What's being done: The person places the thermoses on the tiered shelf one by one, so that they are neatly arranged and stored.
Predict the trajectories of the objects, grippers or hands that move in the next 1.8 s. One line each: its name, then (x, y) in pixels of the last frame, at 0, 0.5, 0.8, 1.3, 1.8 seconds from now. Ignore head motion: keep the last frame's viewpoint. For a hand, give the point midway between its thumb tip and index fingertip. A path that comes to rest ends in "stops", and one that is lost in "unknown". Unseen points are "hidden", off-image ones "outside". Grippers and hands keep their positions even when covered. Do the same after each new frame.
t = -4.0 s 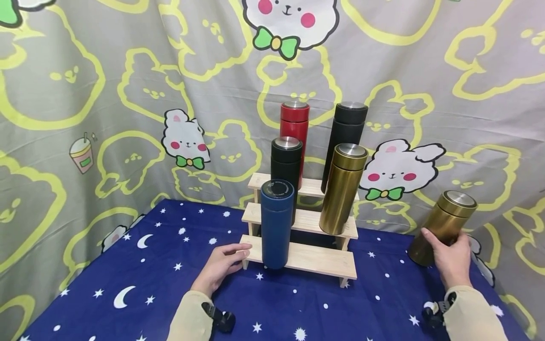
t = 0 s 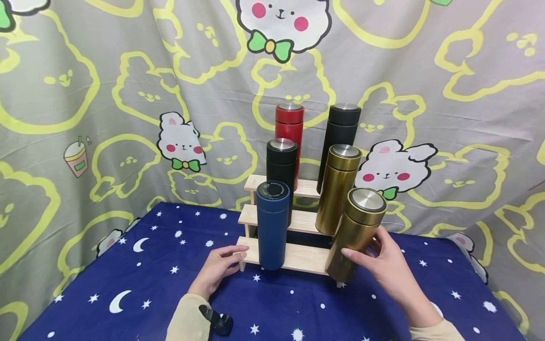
gold thermos with silver lid: (355, 236) (342, 234) (339, 236) stops
right hand: (352, 238) (339, 236) stops

